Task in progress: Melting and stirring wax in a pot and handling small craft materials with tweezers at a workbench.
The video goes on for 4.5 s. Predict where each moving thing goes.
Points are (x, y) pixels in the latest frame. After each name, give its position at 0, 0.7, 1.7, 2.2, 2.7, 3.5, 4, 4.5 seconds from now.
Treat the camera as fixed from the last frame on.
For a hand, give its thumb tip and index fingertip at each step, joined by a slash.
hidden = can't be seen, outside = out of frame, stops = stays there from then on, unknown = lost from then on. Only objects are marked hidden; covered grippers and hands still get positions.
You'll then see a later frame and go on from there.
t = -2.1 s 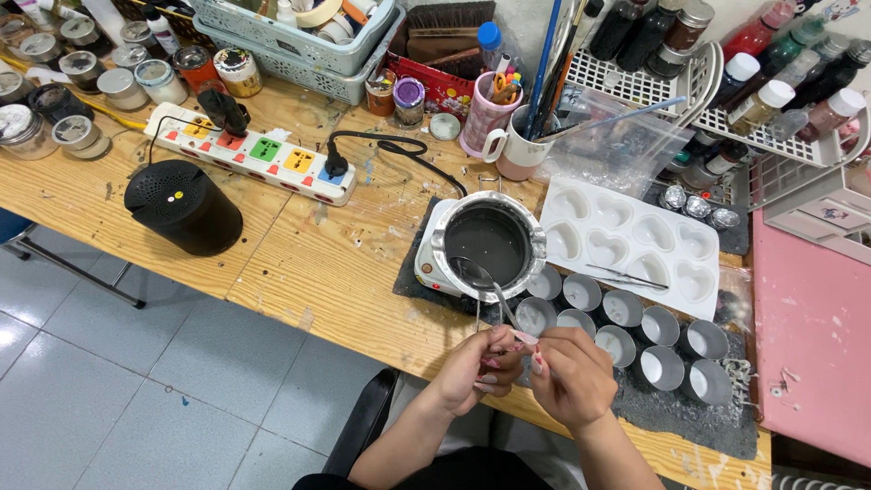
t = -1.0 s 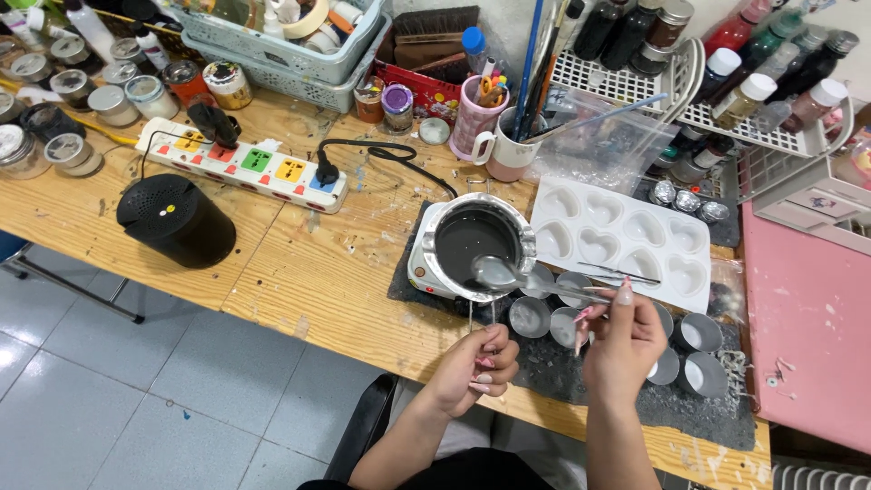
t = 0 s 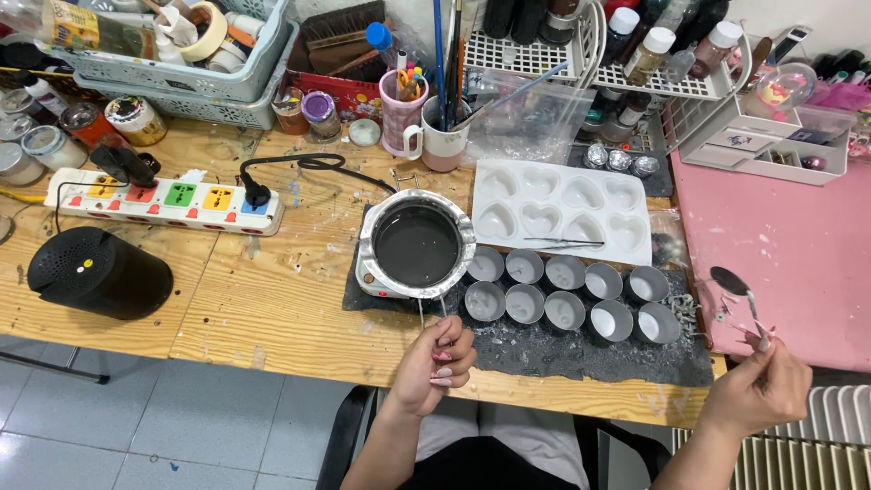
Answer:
metal spoon: (750, 304) (646, 253) (453, 264) (447, 267) (435, 288) (439, 293) (439, 293) (456, 282)
right hand: (763, 352)/(760, 340) (712, 309)/(697, 303) (514, 255)/(498, 258) (514, 271)/(506, 269) (483, 317)/(482, 314) (485, 339)/(488, 337) (485, 338)/(487, 338) (521, 295)/(512, 299)

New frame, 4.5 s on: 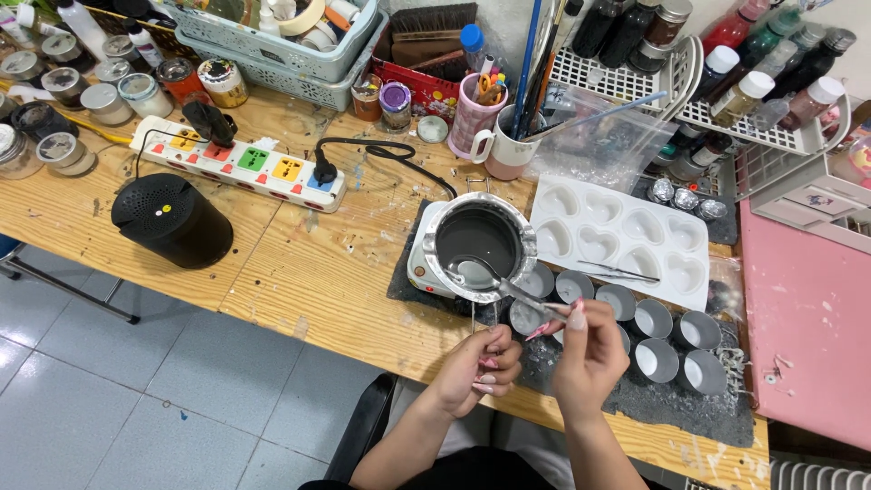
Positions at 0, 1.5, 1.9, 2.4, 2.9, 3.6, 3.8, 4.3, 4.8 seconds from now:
metal spoon: (512, 290) (793, 378) (718, 319) (519, 260) (504, 278) (525, 253) (524, 270) (513, 276) (531, 251)
right hand: (577, 314)/(566, 316) (824, 409)/(812, 417) (799, 397)/(787, 392) (548, 287)/(548, 289) (566, 281)/(553, 289) (562, 276)/(562, 276) (553, 282)/(553, 287) (581, 268)/(568, 277) (574, 268)/(571, 269)

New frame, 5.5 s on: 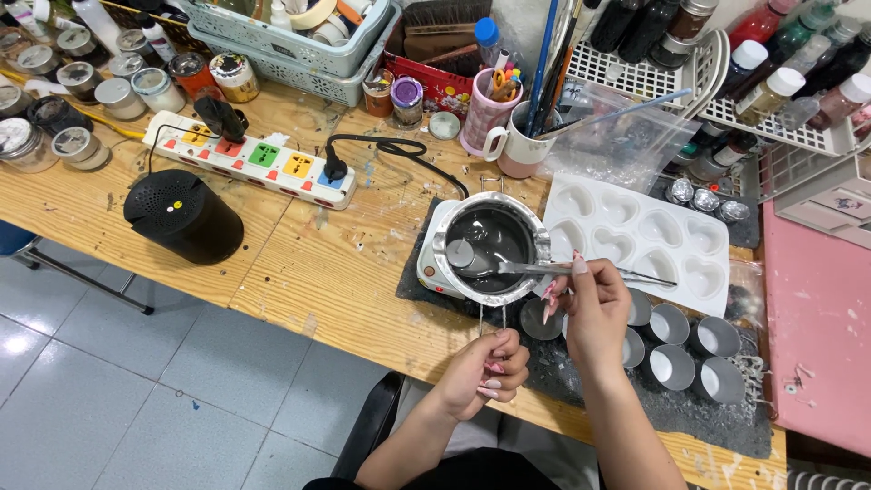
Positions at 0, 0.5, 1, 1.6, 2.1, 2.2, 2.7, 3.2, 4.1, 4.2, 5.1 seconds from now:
metal spoon: (517, 268) (538, 251) (526, 275) (520, 272) (521, 293) (519, 293) (522, 287) (529, 281) (526, 290) (523, 293) (523, 302)
right hand: (580, 262)/(568, 273) (589, 264)/(587, 269) (569, 276)/(567, 287) (592, 271)/(582, 282) (588, 328)/(585, 330) (581, 332)/(579, 335) (587, 317)/(584, 320) (605, 287)/(596, 296) (596, 325)/(590, 326) (586, 333)/(584, 333) (580, 345)/(582, 344)

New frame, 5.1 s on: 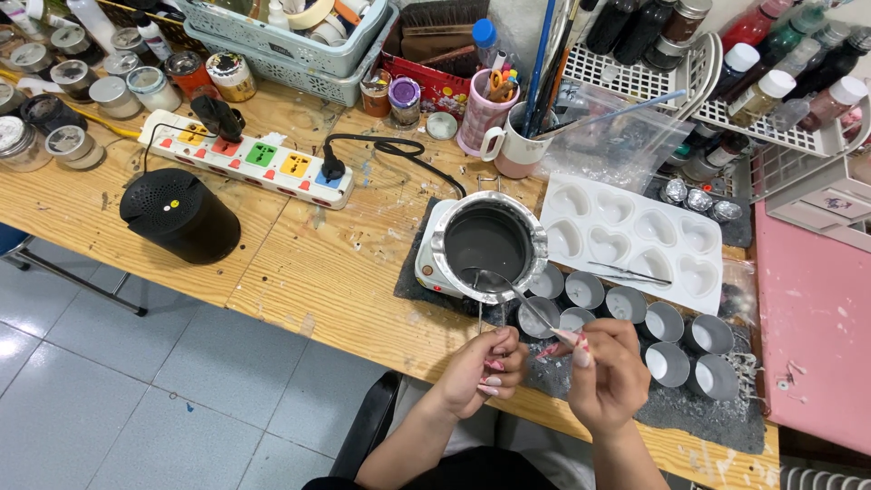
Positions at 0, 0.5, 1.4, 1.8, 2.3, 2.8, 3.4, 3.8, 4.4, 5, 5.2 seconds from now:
metal spoon: (523, 301) (524, 301) (531, 279) (549, 277) (753, 348) (811, 382) (567, 262) (521, 273) (528, 259) (520, 274) (516, 272)
right hand: (579, 344)/(581, 342) (582, 338)/(579, 338) (609, 281)/(600, 294) (632, 285)/(620, 298) (831, 405)/(816, 409) (841, 434)/(831, 436) (631, 310)/(632, 311) (562, 286)/(558, 292) (579, 272)/(574, 276) (577, 269)/(572, 283) (583, 264)/(576, 279)

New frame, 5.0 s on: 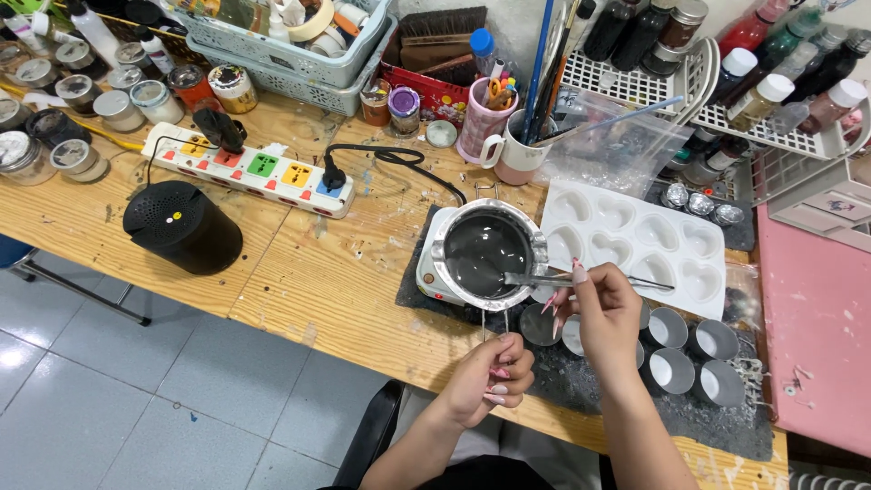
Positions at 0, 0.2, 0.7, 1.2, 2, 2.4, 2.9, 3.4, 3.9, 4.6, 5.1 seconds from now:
right hand: (578, 273)/(573, 287) (584, 268)/(577, 283) (591, 285)/(585, 293) (567, 292)/(568, 299) (596, 279)/(589, 287) (562, 291)/(567, 300) (581, 273)/(572, 285) (597, 278)/(593, 289) (559, 303)/(563, 309) (571, 281)/(569, 288) (594, 272)/(590, 281)

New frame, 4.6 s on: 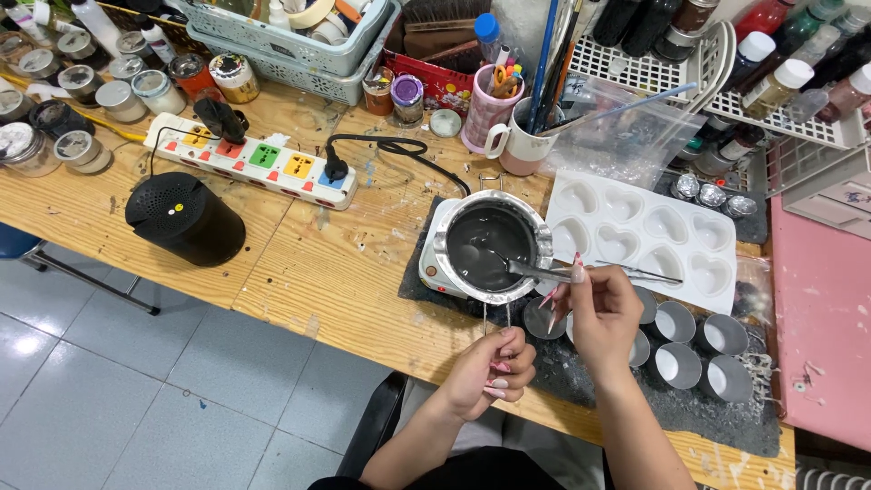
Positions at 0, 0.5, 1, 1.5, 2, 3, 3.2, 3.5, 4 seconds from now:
metal spoon: (524, 269) (533, 263) (545, 251) (537, 271) (522, 269) (509, 289) (507, 290) (504, 291) (502, 296)
right hand: (577, 274)/(575, 282) (601, 264)/(597, 274) (613, 259)/(609, 269) (572, 279)/(574, 288) (594, 266)/(587, 279) (557, 332)/(563, 334) (553, 338)/(560, 339) (547, 344)/(555, 340) (535, 360)/(543, 354)

